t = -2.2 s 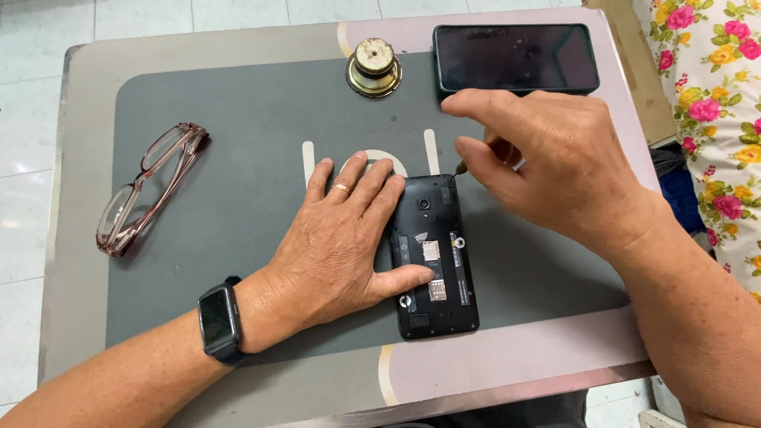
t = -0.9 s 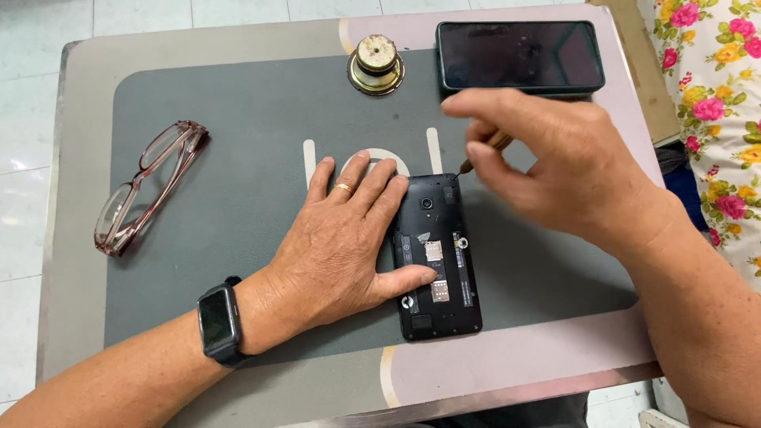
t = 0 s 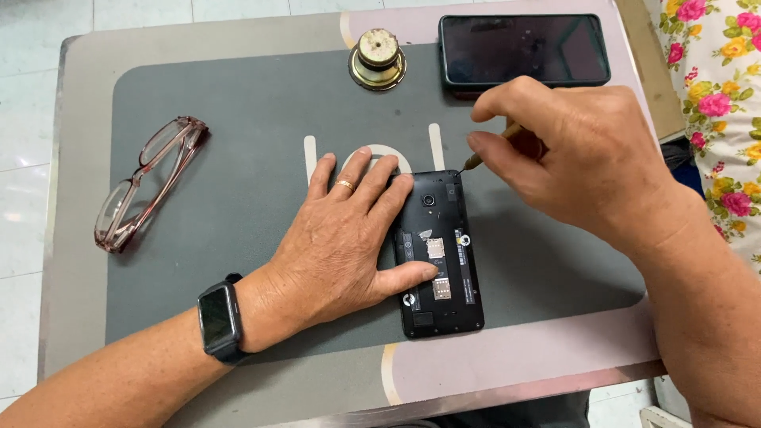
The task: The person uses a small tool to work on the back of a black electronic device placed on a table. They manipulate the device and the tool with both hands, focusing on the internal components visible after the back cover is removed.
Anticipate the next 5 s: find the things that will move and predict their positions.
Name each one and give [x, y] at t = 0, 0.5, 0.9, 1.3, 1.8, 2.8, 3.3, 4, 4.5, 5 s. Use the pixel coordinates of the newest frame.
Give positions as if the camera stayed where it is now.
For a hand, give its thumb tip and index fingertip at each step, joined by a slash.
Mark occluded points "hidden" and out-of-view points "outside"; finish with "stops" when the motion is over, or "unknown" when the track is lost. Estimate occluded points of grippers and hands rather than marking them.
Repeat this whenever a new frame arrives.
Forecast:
small brass-colored screwdriver: [499, 140] [497, 146] [502, 150] [485, 144] [482, 137] [475, 155] [478, 162] stops
left hand: [433, 271]/[407, 180] [435, 270]/[419, 186] [442, 272]/[427, 190] [440, 270]/[420, 199] [428, 262]/[413, 181] [446, 278]/[410, 209] [480, 340]/[416, 225] [479, 345]/[423, 229] [480, 347]/[425, 234] [480, 348]/[425, 236]
right hand: [480, 132]/[487, 115] [491, 128]/[468, 112] [491, 119]/[477, 107] [493, 119]/[469, 106] [484, 108]/[461, 79] [478, 142]/[468, 111] [488, 139]/[477, 97] [490, 142]/[479, 102] [485, 146]/[483, 94] [484, 142]/[483, 105]

